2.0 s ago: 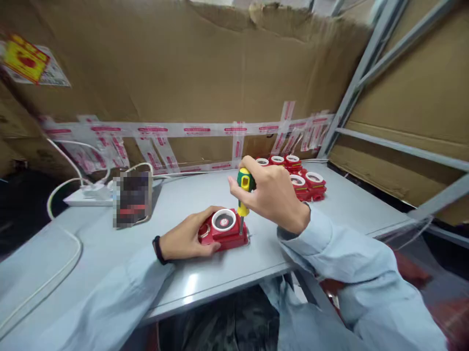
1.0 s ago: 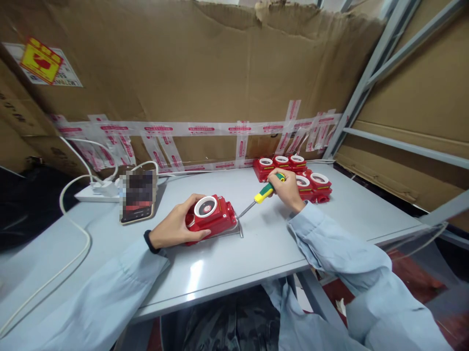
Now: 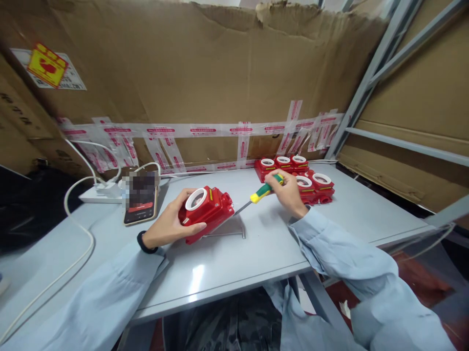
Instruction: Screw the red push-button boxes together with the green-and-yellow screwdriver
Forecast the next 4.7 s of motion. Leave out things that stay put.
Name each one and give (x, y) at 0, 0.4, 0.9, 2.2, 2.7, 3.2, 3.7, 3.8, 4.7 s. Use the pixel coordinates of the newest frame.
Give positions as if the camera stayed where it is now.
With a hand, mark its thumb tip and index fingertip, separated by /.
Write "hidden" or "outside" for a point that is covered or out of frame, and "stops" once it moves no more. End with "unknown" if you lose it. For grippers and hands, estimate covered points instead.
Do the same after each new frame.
right hand: (267, 174)/(269, 178) (273, 170)/(275, 175) (273, 170)/(274, 176) (265, 176)/(268, 177) (262, 188)/(270, 176) (261, 193)/(267, 176) (261, 193)/(267, 178) (259, 191)/(266, 179) (241, 209)/(244, 212)

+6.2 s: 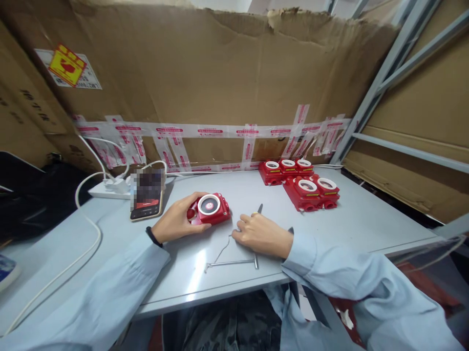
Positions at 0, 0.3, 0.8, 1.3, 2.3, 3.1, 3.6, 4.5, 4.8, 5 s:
green-and-yellow screwdriver: (259, 214) (259, 224) (259, 223) (269, 207) (259, 196) (251, 202) (249, 200) (244, 197) stops
red push-button box: (210, 211) (211, 212) (211, 212) (217, 220) (225, 224) stops
left hand: (210, 224)/(211, 198) (211, 225)/(212, 198) (212, 225)/(213, 198) (222, 231)/(224, 204) (229, 236)/(231, 209) (232, 244)/(235, 215) (231, 245)/(234, 215) (246, 235)/(242, 213) (245, 233)/(240, 217) (246, 228)/(237, 220)
right hand: (240, 236)/(241, 237) (249, 253)/(251, 254) (240, 252)/(244, 254) (255, 204)/(247, 202) (252, 174)/(253, 171) (235, 185)/(250, 187) (235, 184)/(251, 183) (233, 186)/(235, 177) (230, 185)/(240, 184) (230, 188)/(235, 185)

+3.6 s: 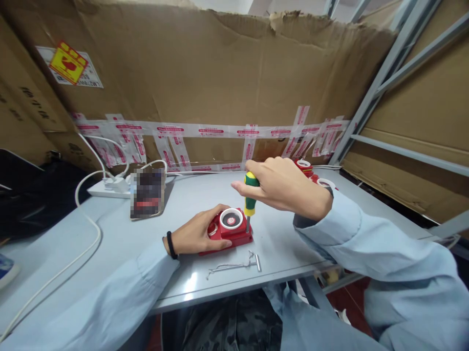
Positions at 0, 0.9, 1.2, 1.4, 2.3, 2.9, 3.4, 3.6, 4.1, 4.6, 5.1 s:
green-and-yellow screwdriver: (251, 199) (245, 196) (246, 195) (246, 197) (246, 197) (248, 192) (252, 191) (245, 192) (246, 192) (245, 190) (251, 190)
left hand: (232, 244)/(235, 214) (246, 234)/(243, 212) (246, 232)/(240, 216) (246, 226)/(238, 219) (249, 207)/(250, 203) (248, 203)/(250, 205) (251, 205)/(249, 202) (252, 210)/(249, 191) (253, 209)/(249, 200) (249, 201)/(251, 201) (251, 204)/(248, 202)
right hand: (237, 183)/(252, 182) (235, 185)/(237, 176) (231, 184)/(242, 183) (232, 187)/(237, 183) (237, 190)/(243, 189) (240, 188)/(244, 182) (244, 188)/(241, 169) (240, 194)/(240, 177) (242, 195)/(239, 176) (244, 194)/(239, 164) (247, 191)/(242, 169)

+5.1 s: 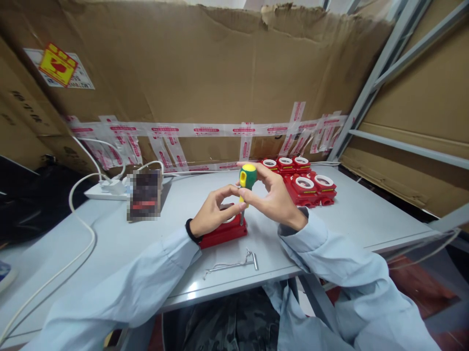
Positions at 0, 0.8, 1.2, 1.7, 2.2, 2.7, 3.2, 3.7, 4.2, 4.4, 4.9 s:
green-and-yellow screwdriver: (245, 189) (238, 191) (247, 185) (253, 182) (252, 182) (246, 181) (245, 180) (238, 183) (236, 184) (238, 181) (238, 180)
left hand: (247, 203)/(244, 201) (247, 207)/(244, 195) (241, 217)/(248, 200) (244, 221)/(241, 222) (245, 264)/(236, 258) (230, 236)/(230, 207) (228, 237)/(227, 214) (226, 242)/(224, 218) (245, 199)/(244, 194) (240, 193)/(243, 191) (244, 194)/(242, 185)
right hand: (241, 190)/(236, 168) (237, 195)/(236, 170) (246, 185)/(249, 166) (251, 179)/(256, 162) (250, 179)/(255, 163) (244, 183)/(253, 167) (240, 180)/(250, 161) (232, 185)/(241, 165) (226, 182)/(234, 167) (229, 178)/(233, 162) (228, 181)/(229, 162)

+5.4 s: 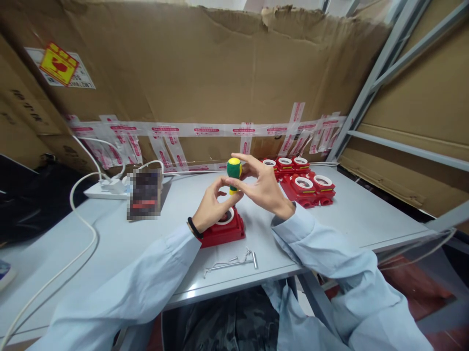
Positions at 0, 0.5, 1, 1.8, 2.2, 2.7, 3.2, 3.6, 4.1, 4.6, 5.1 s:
green-and-yellow screwdriver: (234, 179) (233, 181) (235, 180) (234, 179) (233, 179) (237, 179) (243, 180) (235, 178) (237, 179) (254, 166) (269, 157)
left hand: (242, 193)/(238, 184) (241, 193)/(236, 183) (241, 191)/(240, 184) (241, 193)/(237, 186) (242, 193)/(237, 183) (240, 191)/(239, 188) (242, 194)/(237, 189) (241, 193)/(236, 187) (240, 196)/(236, 187) (242, 202)/(242, 194) (229, 231)/(226, 236)
right hand: (227, 180)/(229, 158) (226, 184)/(226, 166) (231, 181)/(231, 155) (232, 181)/(231, 155) (231, 182)/(231, 157) (235, 180)/(234, 160) (232, 181)/(234, 157) (231, 182)/(233, 158) (229, 183)/(234, 169) (244, 167)/(253, 155) (263, 152)/(270, 142)

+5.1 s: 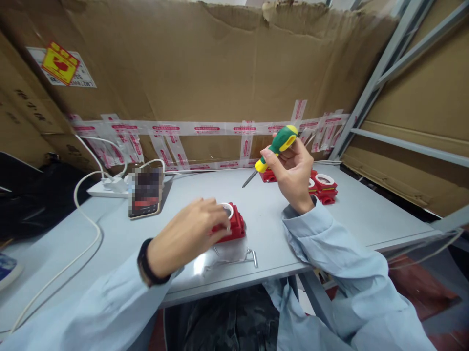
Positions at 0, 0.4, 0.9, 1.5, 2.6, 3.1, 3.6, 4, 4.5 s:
green-and-yellow screwdriver: (270, 155) (262, 161) (260, 162) (260, 162) (246, 179) (245, 181) (244, 186) (246, 191) (243, 192)
red push-button box: (226, 224) (226, 224) (226, 224) (220, 223) (216, 203) (223, 215) (224, 221) (224, 221) (226, 225)
left hand: (230, 229)/(226, 234) (211, 248)/(211, 256) (234, 252)/(234, 254) (211, 238)/(220, 203) (220, 209)/(212, 180) (226, 227)/(226, 192) (225, 233)/(228, 195) (225, 233)/(228, 195) (247, 215)/(242, 215)
right hand: (264, 149)/(271, 139) (253, 158)/(263, 146) (249, 164)/(261, 149) (250, 164)/(262, 149) (234, 182)/(248, 166) (235, 182)/(247, 167) (233, 189)/(242, 173) (233, 199)/(245, 176) (231, 202)/(236, 178)

